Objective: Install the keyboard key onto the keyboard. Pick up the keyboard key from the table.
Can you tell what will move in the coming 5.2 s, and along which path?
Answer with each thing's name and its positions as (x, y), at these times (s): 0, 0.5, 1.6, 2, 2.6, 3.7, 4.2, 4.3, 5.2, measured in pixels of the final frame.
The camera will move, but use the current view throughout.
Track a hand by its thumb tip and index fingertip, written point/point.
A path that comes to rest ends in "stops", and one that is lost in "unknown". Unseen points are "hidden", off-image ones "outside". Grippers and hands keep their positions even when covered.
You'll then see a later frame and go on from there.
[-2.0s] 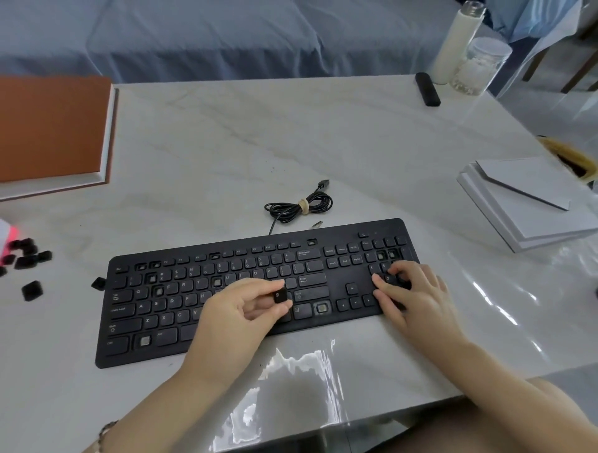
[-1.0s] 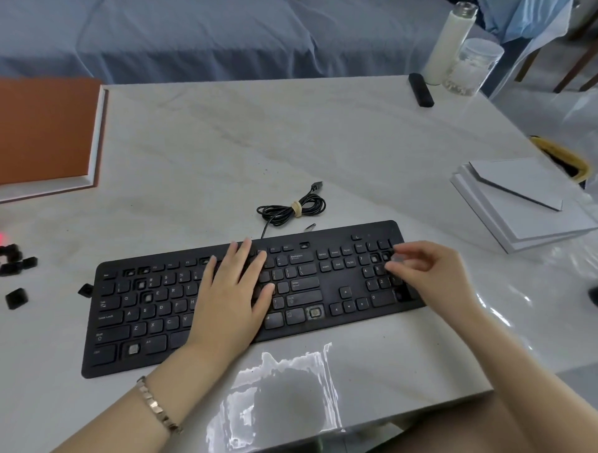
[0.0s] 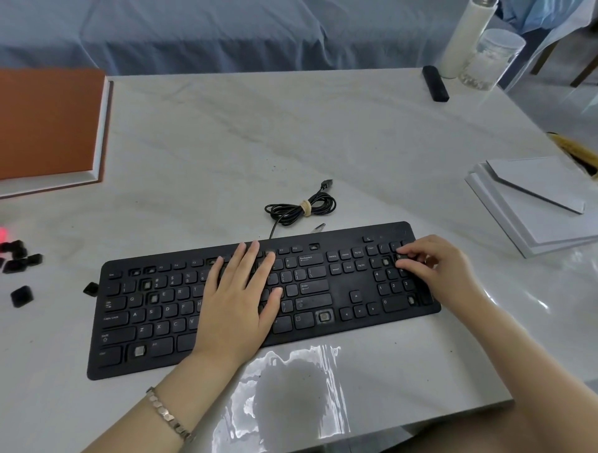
long black keycap: (91, 289) (91, 289) (91, 289) (91, 289) (91, 289) hidden (49, 291) (54, 289) (87, 331)
wide black Ctrl keycap: (21, 296) (21, 296) (21, 296) (21, 296) (21, 296) (21, 296) (13, 302) (14, 306) hidden
left hand: (275, 283)/(268, 255) (275, 283)/(268, 257) (274, 285)/(267, 257) (274, 284)/(267, 256) (234, 297)/(242, 272) outside (26, 294)/(13, 297) (29, 294)/(16, 303) (123, 312)/(130, 331)
right hand: (394, 262)/(393, 251) (402, 262)/(399, 254) (400, 268)/(397, 260) (401, 262)/(398, 259) (275, 268)/(274, 249) (84, 295)/(64, 294) (81, 291)/(65, 277) (90, 295)/(74, 275) (127, 340)/(110, 317)

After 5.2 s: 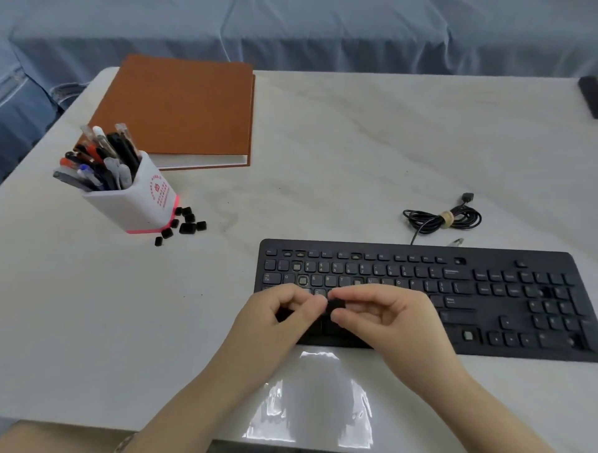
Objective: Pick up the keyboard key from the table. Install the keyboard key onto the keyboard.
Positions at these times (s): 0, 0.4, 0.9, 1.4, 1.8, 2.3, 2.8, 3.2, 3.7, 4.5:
long black keycap: (335, 306) (343, 309) (395, 317) outside (592, 340) (593, 344) (585, 340) outside outside outside
wide black Ctrl keycap: hidden hidden hidden (372, 329) (382, 327) (376, 320) (382, 320) (404, 319) (419, 331) (492, 332)
left hand: (320, 292)/(326, 311) (331, 302)/(334, 329) (362, 310)/(380, 320) (382, 329)/(405, 316) (392, 328)/(404, 324) (378, 317)/(393, 318) (384, 325)/(401, 312) (402, 329)/(421, 311) (422, 338)/(439, 320) (381, 343)/(377, 306)
right hand: (326, 318)/(328, 296) (337, 321)/(340, 300) (387, 328)/(384, 308) (587, 342)/outside (567, 350)/(570, 333) (568, 353)/(578, 335) (571, 350)/(568, 339) (582, 353)/(566, 334) (474, 329)/(475, 313) (484, 342)/(485, 321)

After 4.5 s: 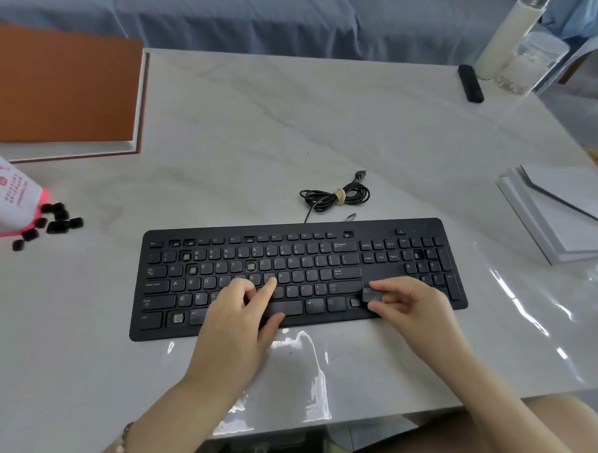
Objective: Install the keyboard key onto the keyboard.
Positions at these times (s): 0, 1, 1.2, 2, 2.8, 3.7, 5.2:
wide black Ctrl keycap: (372, 295) (355, 302) (354, 302) hidden hidden hidden (355, 301)
small black keycap: hidden hidden hidden (262, 289) (276, 291) (287, 291) (347, 234)
left hand: (276, 321)/(270, 286) (277, 320)/(274, 284) (257, 299)/(275, 280) (277, 304)/(269, 253) (295, 307)/(293, 249) (284, 292)/(295, 279) (250, 272)/(242, 244)
right hand: (366, 304)/(363, 285) (359, 305)/(360, 300) (359, 305)/(358, 295) (296, 293)/(292, 285) (286, 291)/(278, 285) (284, 303)/(284, 288) (350, 244)/(351, 240)

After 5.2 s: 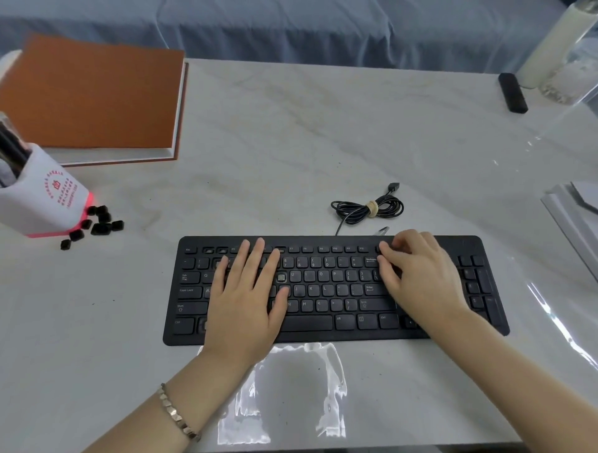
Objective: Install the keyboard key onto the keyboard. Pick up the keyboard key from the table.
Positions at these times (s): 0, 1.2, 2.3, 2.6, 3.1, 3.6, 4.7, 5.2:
black Windows keycap: (101, 229) (101, 229) (112, 252) (148, 264) (200, 302) (210, 329) (214, 328) (208, 325)
small black keycap: (65, 245) hidden (10, 287) (35, 287) hidden hidden hidden hidden
left hand: (281, 283)/(273, 253) (90, 251)/(99, 241) (64, 290)/(73, 282) (93, 280)/(90, 274) (180, 295)/(193, 304) (207, 318)/(204, 334) (195, 316)/(178, 309) (210, 311)/(171, 310)
right hand: (383, 259)/(384, 255) (189, 253)/(184, 257) (120, 250)/(98, 241) (137, 282)/(141, 246) (199, 317)/(175, 284) (203, 340)/(206, 315) (204, 328)/(203, 309) (262, 264)/(273, 245)

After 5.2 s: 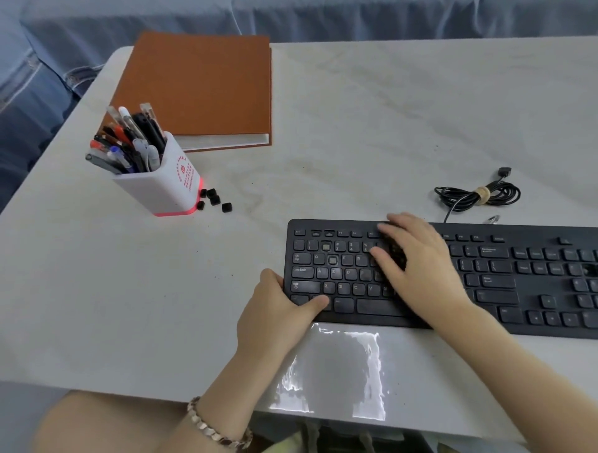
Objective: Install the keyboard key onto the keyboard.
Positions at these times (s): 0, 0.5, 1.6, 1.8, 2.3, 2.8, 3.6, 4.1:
black square keycap: hidden hidden (369, 257) (397, 253) (413, 271) (427, 289) (414, 263) (391, 260)
left hand: (324, 291)/(288, 287) (287, 281)/(284, 283) (297, 235)/(362, 242) (340, 278)/(365, 239) (362, 268)/(363, 244) (328, 282)/(339, 271) (322, 286)/(329, 272) (319, 286)/(328, 271)
right hand: (371, 249)/(377, 230) (376, 244)/(381, 228) (362, 261)/(356, 251) (388, 260)/(388, 234) (409, 297)/(404, 260) (415, 297)/(420, 282) (408, 270)/(403, 256) (388, 264)/(386, 250)

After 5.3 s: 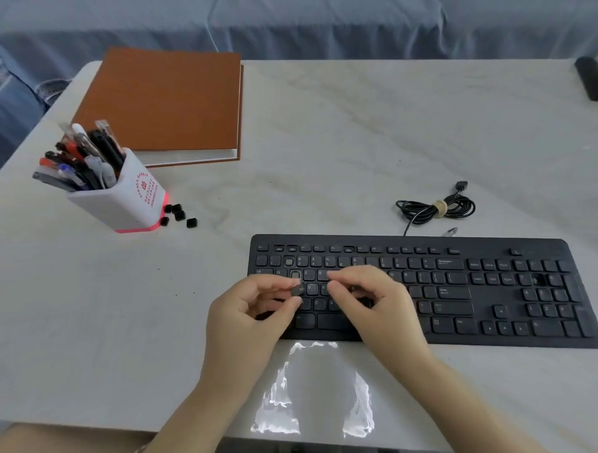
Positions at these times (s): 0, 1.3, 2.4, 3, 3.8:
small black keycap: (297, 290) (361, 240) (349, 248) stops
left hand: (299, 300)/(300, 287) (289, 280)/(281, 252) stops
right hand: (328, 284)/(322, 278) (353, 243)/(352, 231) (343, 246)/(341, 240) (342, 248)/(342, 242) (350, 264)/(347, 254)

